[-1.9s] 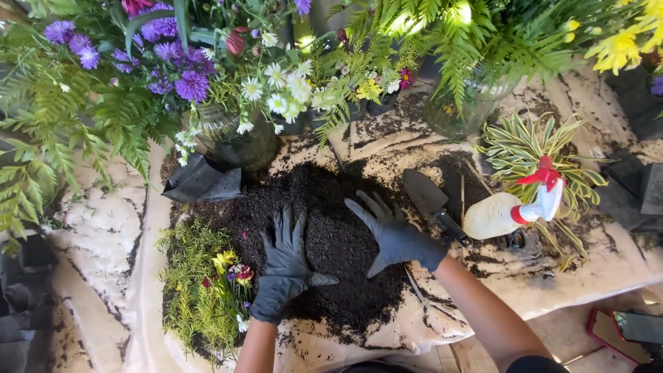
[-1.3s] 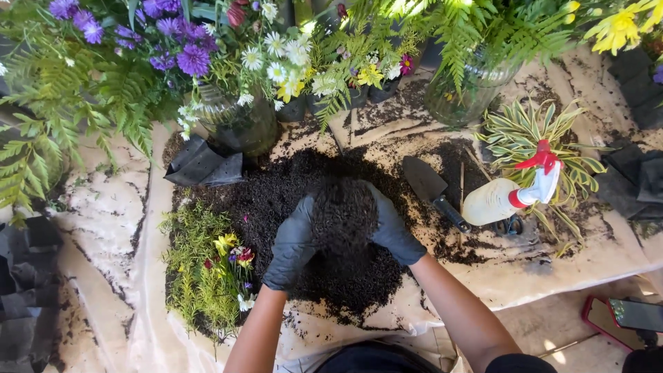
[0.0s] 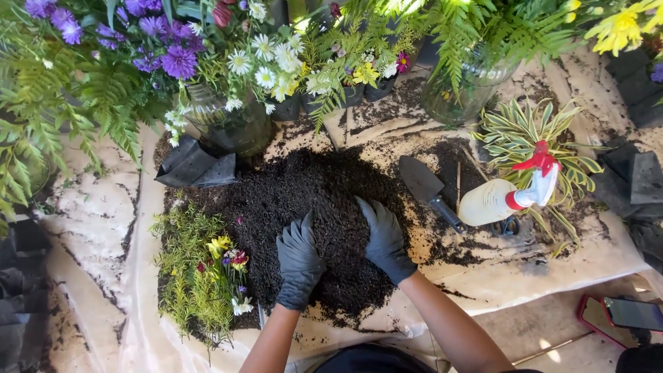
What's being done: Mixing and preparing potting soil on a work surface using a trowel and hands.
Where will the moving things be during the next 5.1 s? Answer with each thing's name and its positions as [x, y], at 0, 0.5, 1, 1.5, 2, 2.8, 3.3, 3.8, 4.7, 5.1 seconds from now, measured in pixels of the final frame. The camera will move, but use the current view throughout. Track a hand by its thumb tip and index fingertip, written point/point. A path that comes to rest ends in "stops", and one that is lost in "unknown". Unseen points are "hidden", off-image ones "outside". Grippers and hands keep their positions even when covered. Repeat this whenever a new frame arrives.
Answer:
left hand: [321, 242]/[310, 208] [322, 223]/[310, 187] [315, 229]/[304, 202] [317, 236]/[303, 209] [316, 236]/[300, 209] [318, 241]/[300, 212] [316, 240]/[300, 211] [317, 240]/[299, 213] [325, 244]/[297, 212] [324, 243]/[298, 211]
right hand: [369, 227]/[355, 190] [371, 176]/[354, 170] [344, 280]/[364, 204] [349, 256]/[365, 206] [355, 214]/[363, 175] [345, 270]/[369, 227] [346, 263]/[360, 226] [362, 210]/[357, 192] [361, 242]/[363, 205] [367, 295]/[374, 227]

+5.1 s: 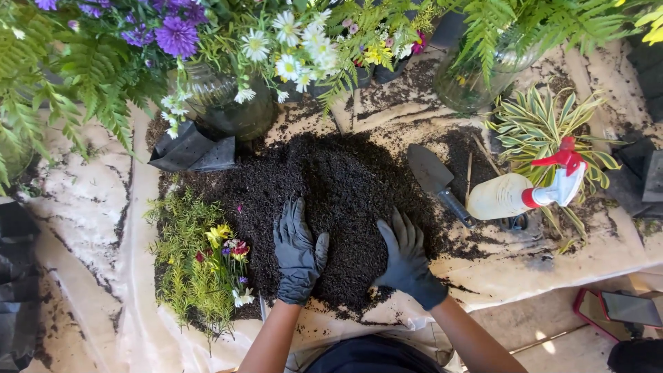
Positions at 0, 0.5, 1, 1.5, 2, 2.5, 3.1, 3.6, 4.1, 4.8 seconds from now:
left hand: [328, 235]/[301, 201] [345, 241]/[304, 198] [342, 240]/[297, 198] [340, 238]/[299, 201] [337, 237]/[300, 202] [343, 237]/[299, 199] [344, 233]/[299, 194] [346, 234]/[300, 198] [349, 235]/[295, 194] [325, 225]/[313, 183]
right hand: [369, 285]/[379, 218] [394, 192]/[378, 179] [403, 203]/[396, 190] [387, 186]/[400, 163] [385, 149]/[381, 138] [357, 129]/[354, 121] [366, 133]/[342, 135] [343, 130]/[329, 127] [358, 190]/[333, 157] [365, 228]/[357, 168]

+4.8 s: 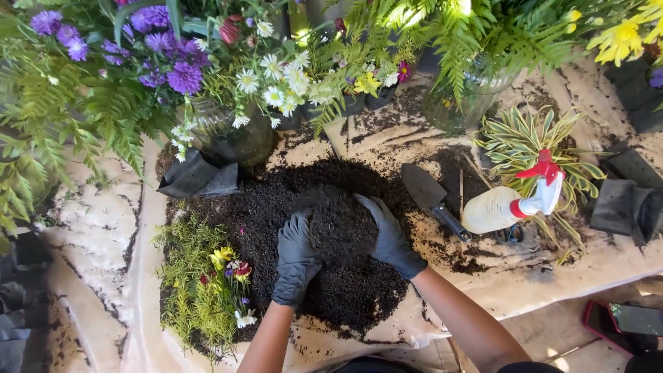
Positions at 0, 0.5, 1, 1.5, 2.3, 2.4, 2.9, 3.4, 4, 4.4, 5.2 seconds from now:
left hand: [325, 248]/[312, 208] [334, 210]/[328, 176] [350, 299]/[305, 235] [332, 272]/[315, 230] [334, 207]/[320, 183] [342, 233]/[322, 198] [363, 309]/[343, 264] [343, 280]/[330, 239] [318, 239]/[301, 213] [319, 246]/[294, 219] [325, 243]/[292, 214]
right hand: [363, 249]/[351, 191] [351, 215]/[347, 168] [367, 299]/[370, 215] [357, 264]/[366, 211] [357, 211]/[343, 182] [356, 241]/[357, 186] [355, 295]/[374, 232] [362, 235]/[363, 207] [381, 218]/[389, 185] [381, 184]/[374, 169] [351, 160]/[328, 163]

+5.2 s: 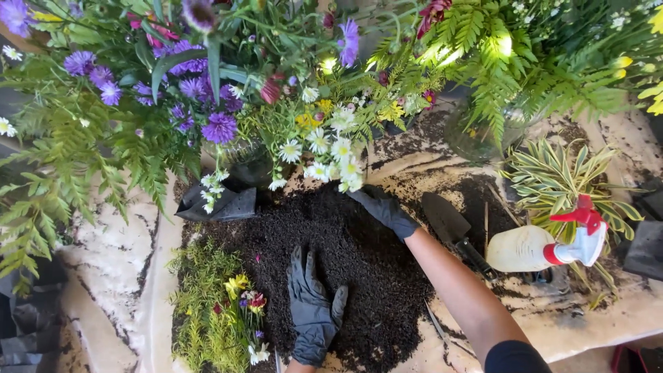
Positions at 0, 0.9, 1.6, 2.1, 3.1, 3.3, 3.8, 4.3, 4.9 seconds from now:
pile of dark potting soil: [347, 271] [348, 279] [353, 276] [356, 278] [353, 280] [352, 281] [350, 275] [356, 288] [352, 270]
left hand: [345, 283]/[311, 251] [347, 294]/[303, 260] [361, 312]/[323, 238] [360, 279]/[341, 231] [359, 257]/[354, 232] [360, 299]/[346, 258] [353, 325]/[329, 263] [352, 241]/[351, 229] outside/[343, 301]
right hand: [369, 186]/[345, 188] [318, 221]/[304, 225] [385, 311]/[375, 225] [368, 273]/[366, 229] [346, 257]/[340, 236] [371, 289]/[363, 261] [378, 309]/[401, 250] [388, 251]/[378, 220] outside/[391, 285]

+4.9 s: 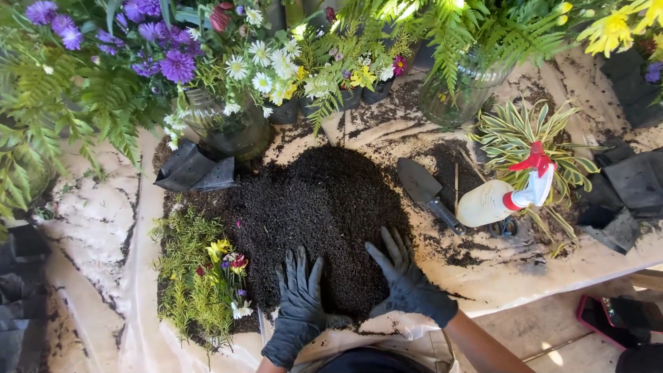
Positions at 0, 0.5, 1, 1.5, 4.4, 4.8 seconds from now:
left hand: [347, 324]/[321, 255] [323, 266]/[320, 237] [328, 236]/[307, 198] [316, 248]/[294, 227] [310, 192]/[294, 171] [306, 210]/[290, 179]
right hand: [370, 321]/[366, 239] [361, 245]/[359, 211] [361, 239]/[360, 194] [356, 278]/[380, 240] [310, 151]/[289, 150] [333, 199]/[318, 174]

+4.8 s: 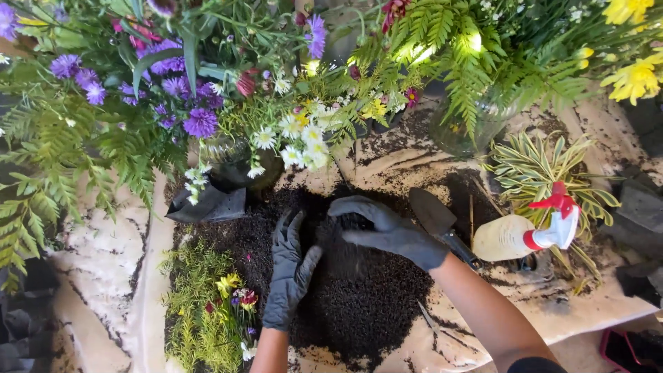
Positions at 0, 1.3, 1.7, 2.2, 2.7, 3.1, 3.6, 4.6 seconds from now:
left hand: [317, 247]/[301, 214] [346, 262]/[331, 227] [353, 316]/[304, 254] [329, 291]/[314, 262] [338, 262]/[324, 225] [329, 271]/[310, 242] [327, 276]/[310, 247] [327, 278]/[312, 249]
right hand: [346, 239]/[330, 212] [356, 283]/[347, 233] [375, 336]/[385, 250] [356, 293]/[373, 248] [387, 243]/[367, 240] [417, 254]/[413, 231] [392, 243]/[391, 223] [373, 251]/[360, 236]

